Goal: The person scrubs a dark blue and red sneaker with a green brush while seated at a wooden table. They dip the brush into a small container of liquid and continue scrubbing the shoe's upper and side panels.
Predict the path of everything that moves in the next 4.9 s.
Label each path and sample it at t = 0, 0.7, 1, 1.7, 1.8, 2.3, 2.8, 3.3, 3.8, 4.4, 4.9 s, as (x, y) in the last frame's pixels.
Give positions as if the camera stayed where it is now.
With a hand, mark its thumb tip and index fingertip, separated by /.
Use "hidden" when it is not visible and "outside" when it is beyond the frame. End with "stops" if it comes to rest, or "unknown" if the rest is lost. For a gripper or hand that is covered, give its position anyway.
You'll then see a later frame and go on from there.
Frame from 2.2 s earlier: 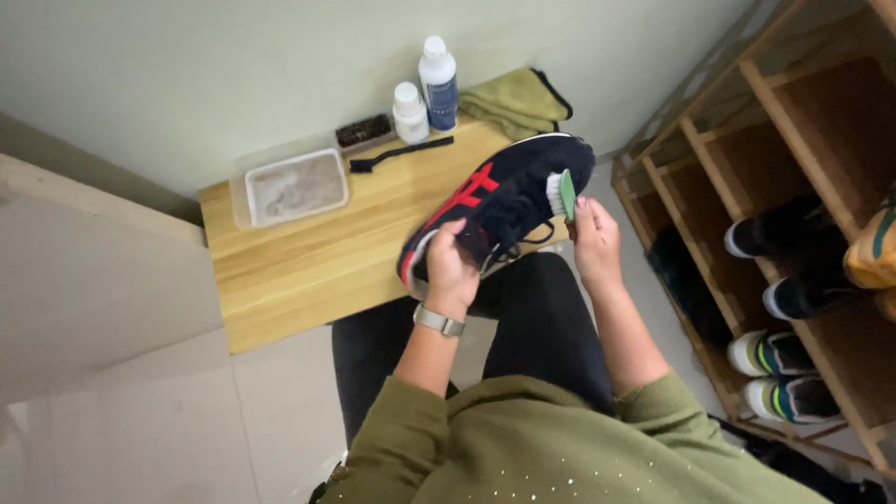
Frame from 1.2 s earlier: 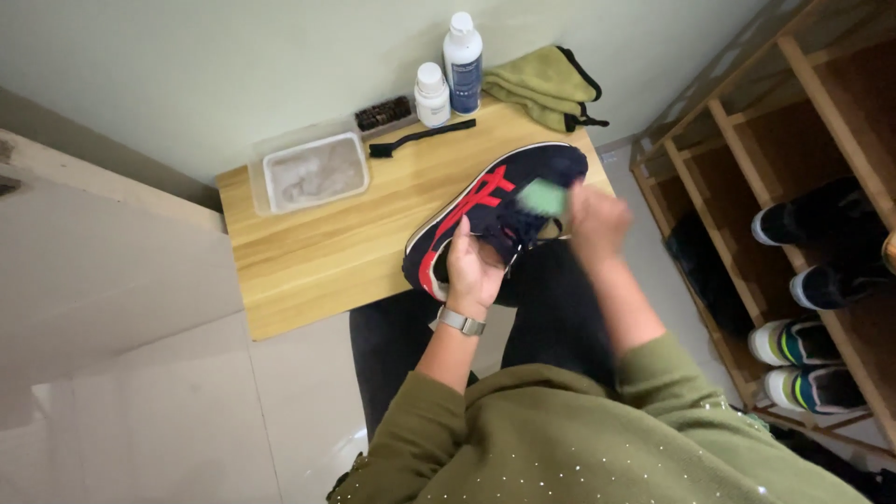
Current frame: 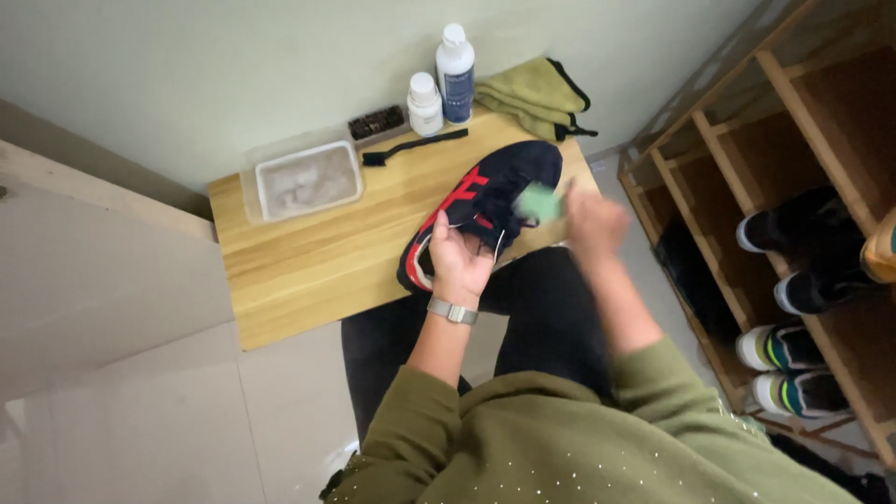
green scrub brush: (547, 206) (545, 192) (551, 187) (517, 215) (549, 187) (528, 216) (546, 203) (574, 187) (552, 196) (554, 209) (544, 217)
left hand: (444, 210)/(467, 198) (457, 208)/(486, 196) (456, 209)/(485, 196) (464, 212)/(495, 198) (463, 210)/(493, 200) (472, 214)/(498, 202) (463, 209)/(494, 198) (461, 203)/(497, 192) (459, 207)/(497, 195) (459, 210)/(493, 198) (465, 219)/(496, 207)
right hand: (567, 192)/(577, 214) (567, 183)/(576, 206) (576, 173)/(582, 199) (540, 194)/(547, 211) (577, 182)/(576, 171) (551, 190)/(560, 217) (576, 187)/(577, 194) (596, 171)/(597, 202) (576, 177)/(581, 198) (559, 196)/(582, 219) (547, 223)/(556, 231)

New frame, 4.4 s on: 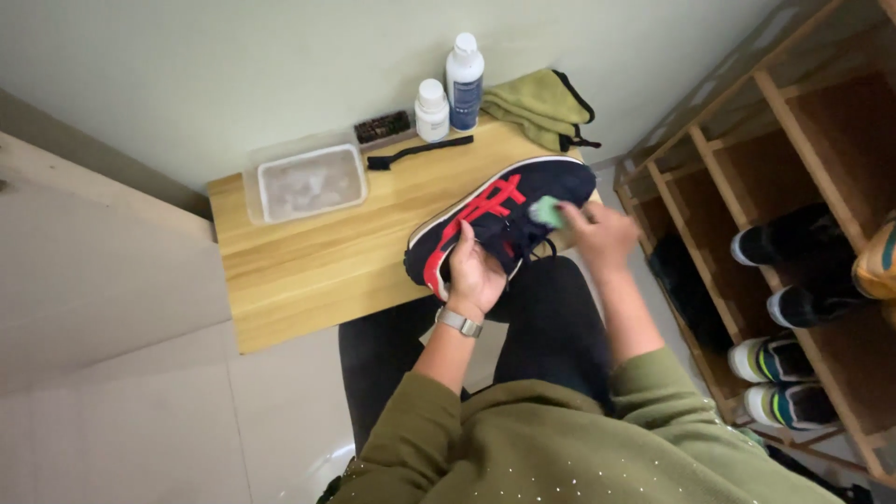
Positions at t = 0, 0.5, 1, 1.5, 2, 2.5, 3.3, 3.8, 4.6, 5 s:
green scrub brush: (556, 214) (547, 223) (573, 216) (543, 229) (537, 235) (578, 208) (545, 226) (551, 227) (582, 207) (545, 247)
left hand: (465, 214)/(498, 202) (469, 223)/(500, 211) (472, 220)/(511, 209) (471, 225)/(501, 217) (472, 222)/(503, 216) (470, 220)/(509, 215) (502, 221)/(514, 225) (496, 224)/(509, 224) (489, 215)/(509, 219) (480, 212)/(506, 215)
right hand: (562, 202)/(583, 225) (550, 229)/(558, 237) (571, 217)/(597, 221) (540, 234)/(569, 225) (531, 239)/(563, 238) (575, 212)/(605, 215) (548, 226)/(572, 229) (552, 230)/(573, 231) (579, 208)/(599, 215) (542, 249)/(560, 244)

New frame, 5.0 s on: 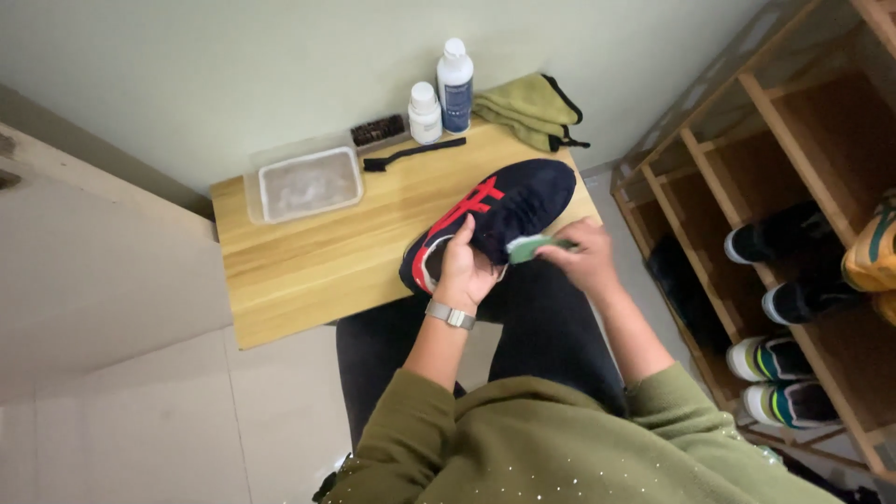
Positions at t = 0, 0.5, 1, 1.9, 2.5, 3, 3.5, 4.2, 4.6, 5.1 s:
green scrub brush: (536, 246) (563, 211) (553, 221) (552, 210) (563, 188) (547, 207) (529, 242) (565, 213) (572, 204) (558, 208)
right hand: (533, 248)/(551, 243) (564, 212)/(577, 217) (551, 222)/(573, 227) (552, 209)/(576, 216) (562, 188)/(587, 203) (559, 208)/(574, 211) (530, 241)/(551, 238) (572, 212)/(587, 219) (575, 207)/(591, 214) (565, 206)/(577, 215)

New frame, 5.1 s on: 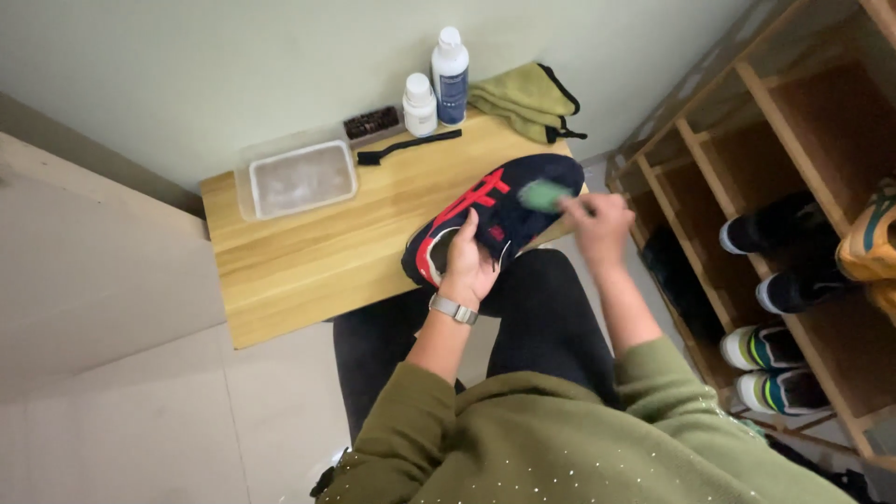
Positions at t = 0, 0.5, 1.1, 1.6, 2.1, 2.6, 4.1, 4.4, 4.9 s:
green scrub brush: (554, 199) (526, 221) (538, 210) (540, 205) (578, 190) (532, 221) (565, 191) (563, 191) (577, 188)
left hand: (475, 199)/(499, 199) (470, 200)/(498, 198) (470, 193)/(501, 199) (473, 189)/(500, 192) (494, 194)/(511, 195) (481, 192)/(510, 193) (476, 190)/(507, 188) (478, 191)/(510, 190) (482, 196)/(512, 196)
right hand: (561, 197)/(574, 206) (528, 224)/(550, 223) (544, 209)/(566, 216) (548, 203)/(563, 209) (581, 192)/(599, 196) (536, 222)/(552, 224) (568, 195)/(587, 200) (570, 191)/(585, 198) (584, 185)/(600, 193)

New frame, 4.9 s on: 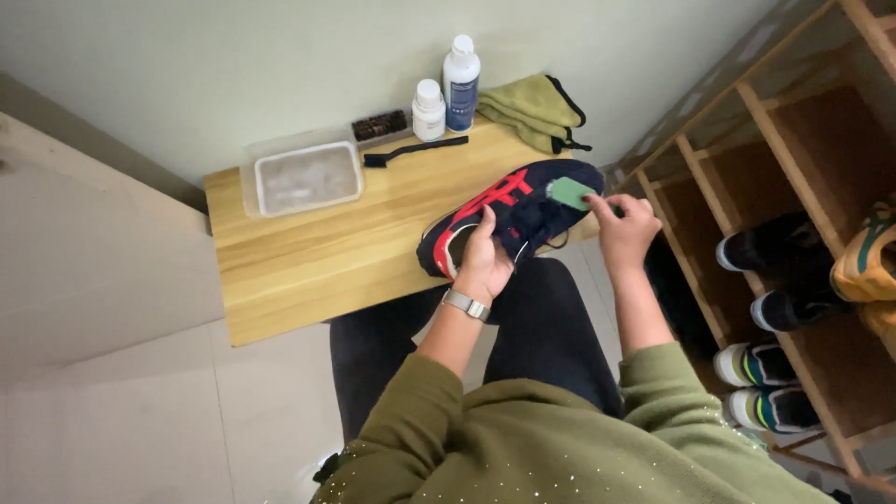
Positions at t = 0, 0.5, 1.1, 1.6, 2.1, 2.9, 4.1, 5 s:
green scrub brush: (580, 196) (548, 220) (550, 230) (561, 206) (573, 189) (568, 207) (559, 228) (543, 238)
right hand: (587, 194)/(603, 202) (553, 222)/(573, 222) (555, 229)/(569, 231) (569, 207)/(585, 212) (578, 190)/(597, 196) (580, 201)/(594, 215) (568, 225)/(579, 228) (552, 232)/(565, 235)

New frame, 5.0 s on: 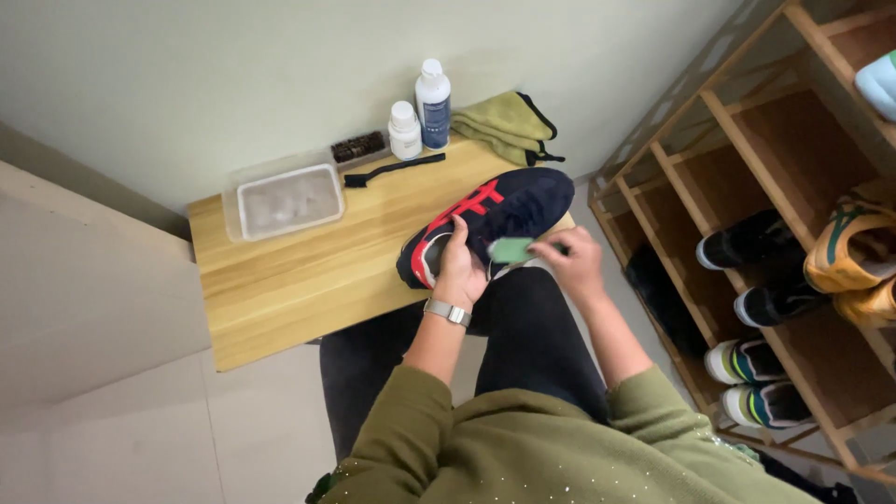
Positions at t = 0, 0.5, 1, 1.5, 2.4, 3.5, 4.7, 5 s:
dark blue and red sneaker: (486, 225) (485, 224) (478, 226) (446, 234) (452, 233) stops
green scrub brush: (522, 249) (564, 218) (592, 205) (473, 157) (308, 176) (311, 190) (334, 190) (326, 187)
left hand: (454, 207)/(486, 205) (456, 205)/(488, 204) (456, 215)/(454, 223) (415, 298)/(359, 234) (423, 292)/(384, 238) (422, 291)/(385, 234) stops
right hand: (530, 242)/(543, 244) (574, 216)/(585, 225) (601, 210)/(599, 222) (494, 167)/(492, 168) (331, 178)/(323, 169) (332, 198)/(326, 183) (357, 202)/(356, 190) (353, 198)/(350, 186)

